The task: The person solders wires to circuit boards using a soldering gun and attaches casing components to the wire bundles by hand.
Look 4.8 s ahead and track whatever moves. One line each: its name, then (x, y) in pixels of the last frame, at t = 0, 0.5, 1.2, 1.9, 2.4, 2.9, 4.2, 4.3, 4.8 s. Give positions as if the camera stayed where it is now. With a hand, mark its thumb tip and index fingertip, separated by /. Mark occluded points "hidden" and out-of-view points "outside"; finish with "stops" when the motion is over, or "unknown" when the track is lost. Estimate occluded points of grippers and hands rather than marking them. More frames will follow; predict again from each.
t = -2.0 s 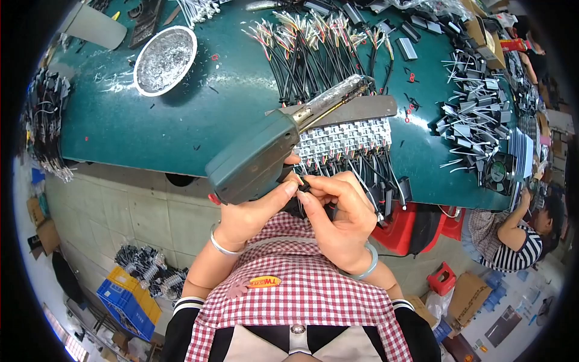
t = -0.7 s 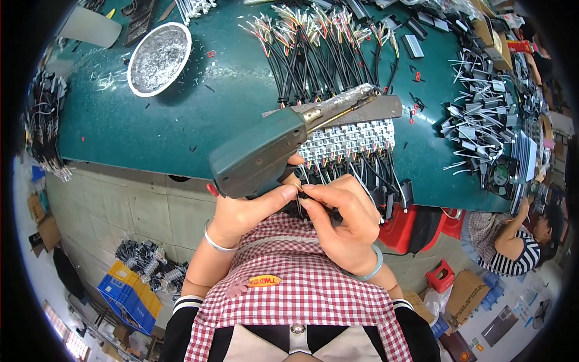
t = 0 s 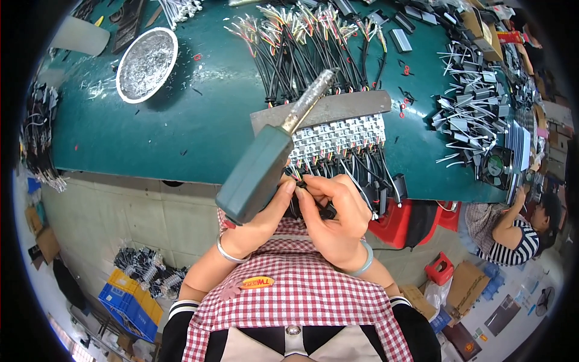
green soldering gun: (258, 170) (225, 219) (235, 235) (223, 235) (233, 235) (223, 243) (229, 237) stops
short black connector cable: (309, 192) (321, 177) (318, 180) (318, 177) (314, 178) stops
left hand: (290, 185)/(288, 173) (246, 217)/(240, 204) (248, 235)/(242, 223) (240, 235)/(237, 223) (247, 235)/(238, 222) (244, 239)/(235, 229) stops
right hand: (302, 189)/(310, 175) (313, 170)/(317, 160) (311, 170)/(316, 159) (310, 170)/(316, 161) (306, 170)/(315, 163) (306, 170)/(315, 163) (304, 169)/(312, 163) stops

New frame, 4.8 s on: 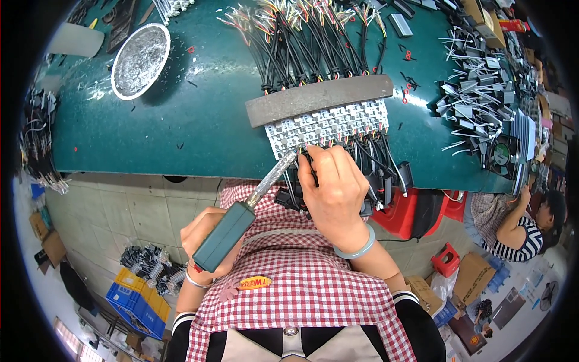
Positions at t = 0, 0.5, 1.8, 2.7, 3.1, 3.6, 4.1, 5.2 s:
green soldering gun: (226, 233) (226, 234) (165, 192) (169, 191) (175, 194) (180, 197) (212, 166) (216, 176)
short black connector cable: (312, 167) (311, 167) (303, 182) (303, 182) (303, 182) (303, 182) hidden hidden
short black connector cable: hidden hidden hidden outside (361, 14) (381, 44) (287, 172) (284, 195)
left hand: (241, 233)/(234, 222) (240, 231)/(232, 222) (197, 189)/(173, 168) (201, 184)/(180, 163) (204, 188)/(184, 168) (209, 190)/(189, 173) (250, 186)/(229, 151) (255, 190)/(245, 159)
right hand: (306, 158)/(310, 149) (305, 159)/(311, 151) (392, 20)/(389, 11) (345, 6)/outside (357, 13)/(361, 9) (358, 48)/(367, 24) (281, 178)/(271, 152) (272, 197)/(268, 175)

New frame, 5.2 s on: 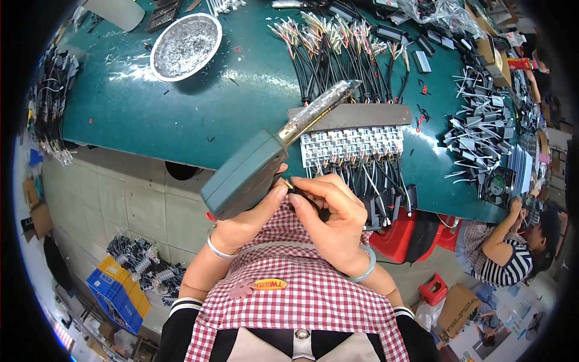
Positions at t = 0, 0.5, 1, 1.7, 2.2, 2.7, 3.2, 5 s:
green soldering gun: (247, 172) (250, 161) (255, 160) (252, 171) (260, 178) (232, 233) stops
short black connector cable: (308, 200) (311, 197) (313, 201) (308, 197) (324, 194) (330, 181) stops
left hand: (282, 192)/(279, 161) (283, 187)/(274, 154) (285, 189)/(281, 154) (283, 187)/(281, 160) (287, 188)/(283, 176) (250, 231)/(246, 217) (251, 236)/(248, 221) (246, 237)/(246, 222)
right hand: (295, 201)/(296, 179) (296, 198)/(300, 178) (299, 202)/(300, 187) (300, 197)/(305, 182) (315, 187)/(320, 176) (321, 177)/(329, 166) (322, 175)/(327, 166) (317, 173)/(326, 166)

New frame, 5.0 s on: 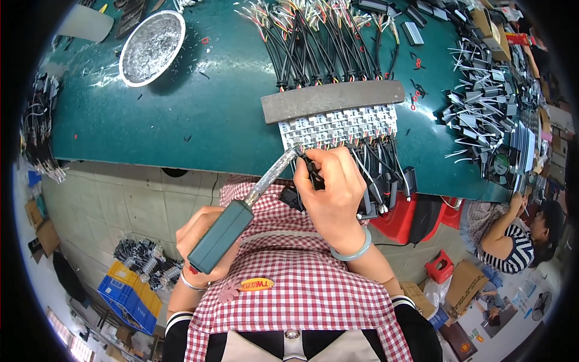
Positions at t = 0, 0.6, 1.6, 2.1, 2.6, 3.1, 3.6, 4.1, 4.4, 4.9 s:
green soldering gun: (223, 233) (230, 238) (225, 237) (222, 243) (99, 265) (93, 196) (46, 254) (78, 195) (174, 118) (189, 110)
short black connector cable: (312, 169) (313, 170) (313, 170) (313, 169) (314, 178) (305, 185) (305, 185) (305, 185) hidden hidden
gray casing with white wires: hidden hidden hidden hidden (453, 114) (453, 114) (445, 118) (447, 115) (439, 85) hidden
left hand: (235, 235)/(232, 220) (237, 236)/(231, 226) (236, 236)/(230, 223) (234, 238)/(227, 228) (120, 229)/(105, 211) (123, 186)/(107, 169) (52, 226)/(45, 208) (122, 185)/(98, 147) (220, 132)/(215, 119) (236, 130)/(233, 118)
right hand: (303, 162)/(311, 154) (304, 164)/(311, 155) (303, 164)/(312, 156) (304, 161)/(310, 155) (308, 173)/(312, 159) (364, 179)/(369, 177) (449, 119)/(451, 117) (453, 117)/(456, 115) (446, 100)/(452, 98) (516, 130)/(509, 128)

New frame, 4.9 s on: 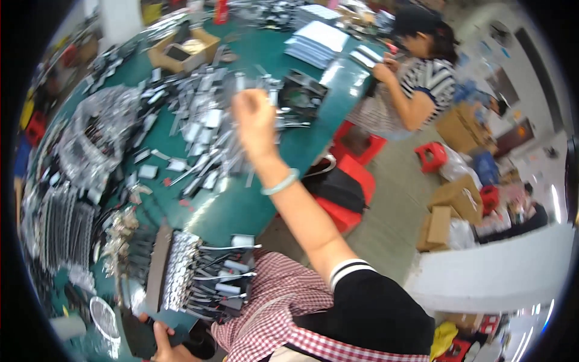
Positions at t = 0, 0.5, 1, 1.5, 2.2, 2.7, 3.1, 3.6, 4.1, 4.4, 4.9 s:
green soldering gun: (138, 333) (152, 328) (169, 322) (181, 334) (197, 328) (201, 323) (201, 324) (202, 324) (203, 323) (200, 329) (203, 322)
left hand: (157, 323)/(151, 320) (146, 309)/(138, 300) (183, 318)/(170, 303) (200, 327)/(185, 316) (206, 321)/(196, 316) (210, 319)/(199, 314) (210, 320)/(199, 315) (210, 319)/(199, 314) (210, 319)/(199, 314) (208, 321)/(199, 318) (210, 318)/(198, 313)
right hand: (232, 96)/(232, 102) (159, 309)/(160, 301) (187, 275)/(185, 268) (207, 250)/(199, 246) stops

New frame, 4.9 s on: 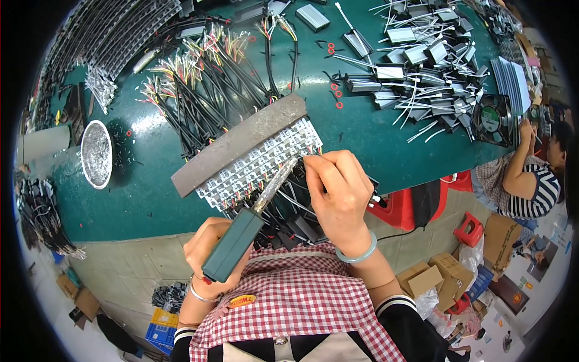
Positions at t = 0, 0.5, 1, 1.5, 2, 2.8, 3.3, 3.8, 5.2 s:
green soldering gun: (235, 243) (226, 253) (228, 247) (232, 244) (209, 248) (206, 250) (211, 254) (222, 250) (231, 251)
gray casing with white wires: (374, 184) (375, 184) (373, 184) (372, 185) (371, 185) (362, 185) stops
gray casing with white wires: (390, 72) (390, 72) (390, 72) (390, 72) (390, 72) (377, 65) hidden hidden hidden
left hand: (247, 242)/(238, 229) (243, 247)/(234, 235) (241, 243)/(233, 232) (245, 243)/(235, 232) (232, 246)/(223, 232) (226, 241)/(216, 230) (229, 246)/(222, 235) (237, 247)/(228, 235) (237, 248)/(225, 242)
right hand: (311, 168)/(312, 159) (312, 167)/(313, 158) (311, 164)/(313, 157) (309, 165)/(312, 158) (310, 164)/(311, 162) (370, 59)/(364, 49) (308, 176)/(299, 167) (305, 179)/(297, 166) (300, 180)/(297, 165)

